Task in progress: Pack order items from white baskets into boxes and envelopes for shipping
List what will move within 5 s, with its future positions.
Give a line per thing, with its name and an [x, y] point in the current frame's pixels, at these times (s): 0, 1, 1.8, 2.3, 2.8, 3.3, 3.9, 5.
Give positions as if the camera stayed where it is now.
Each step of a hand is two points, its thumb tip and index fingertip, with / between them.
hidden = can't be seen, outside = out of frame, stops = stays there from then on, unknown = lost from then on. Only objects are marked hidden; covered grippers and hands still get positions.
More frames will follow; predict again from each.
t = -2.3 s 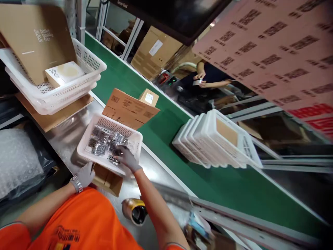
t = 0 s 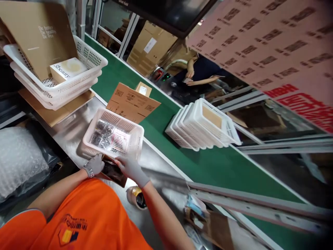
small brown cardboard box: [113, 171] [112, 173] [110, 169] [112, 172] [109, 170] [115, 174] [116, 174] [108, 166]
bunch of silver foil packets: [102, 135] [99, 137] [111, 170] [107, 167] [108, 170] [112, 172] [116, 176] hidden
pink and white packet: [120, 142] [120, 142] [120, 142] [120, 142] [120, 142] [116, 141] [117, 142] [110, 163]
left hand: [102, 161]/[102, 158] [103, 164]/[103, 160] [101, 161]/[102, 159] [100, 160]/[102, 157] [100, 160]/[101, 158] [102, 163]/[103, 159] [115, 180]/[113, 179] [110, 182]/[112, 179]
right hand: [115, 160]/[114, 160] [99, 147]/[102, 137] [114, 173]/[111, 168] [102, 170]/[103, 166] [111, 173]/[107, 168] [120, 142]/[122, 132] [123, 143]/[124, 139] [115, 172]/[112, 167]

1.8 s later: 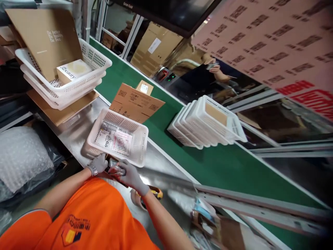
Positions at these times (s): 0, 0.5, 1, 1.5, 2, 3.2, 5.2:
small brown cardboard box: [114, 169] [116, 172] [113, 170] [119, 174] [121, 174] [113, 165] [114, 170]
bunch of silver foil packets: [116, 169] [110, 166] [111, 170] [116, 172] [120, 176] hidden hidden
pink and white packet: [122, 142] [122, 142] [122, 142] [121, 142] [121, 142] [114, 163] hidden
left hand: [105, 160]/[106, 159] [104, 159]/[107, 157] [105, 160]/[105, 158] [106, 163]/[107, 159] [119, 180]/[117, 178] [114, 182]/[117, 179] [110, 161]/[108, 154]
right hand: [118, 173]/[116, 167] [106, 170]/[107, 166] [115, 173]/[111, 168] [124, 142]/[126, 133] [127, 143]/[128, 139] [119, 172]/[116, 167] [129, 175]/[128, 168]

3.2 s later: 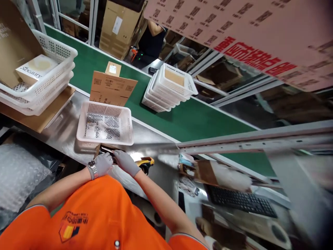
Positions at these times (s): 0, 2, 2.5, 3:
small brown cardboard box: [108, 153] [110, 157] [118, 165] [116, 170]
yellow tape dispenser: [144, 165] [144, 165] [151, 164] [133, 168]
left hand: [113, 167]/[114, 164] [104, 151]/[101, 145] [114, 158]/[113, 150] [120, 160]/[119, 157]
right hand: [115, 157]/[112, 153] [124, 156]/[122, 151] [139, 163]/[144, 158] [133, 165]/[129, 165]

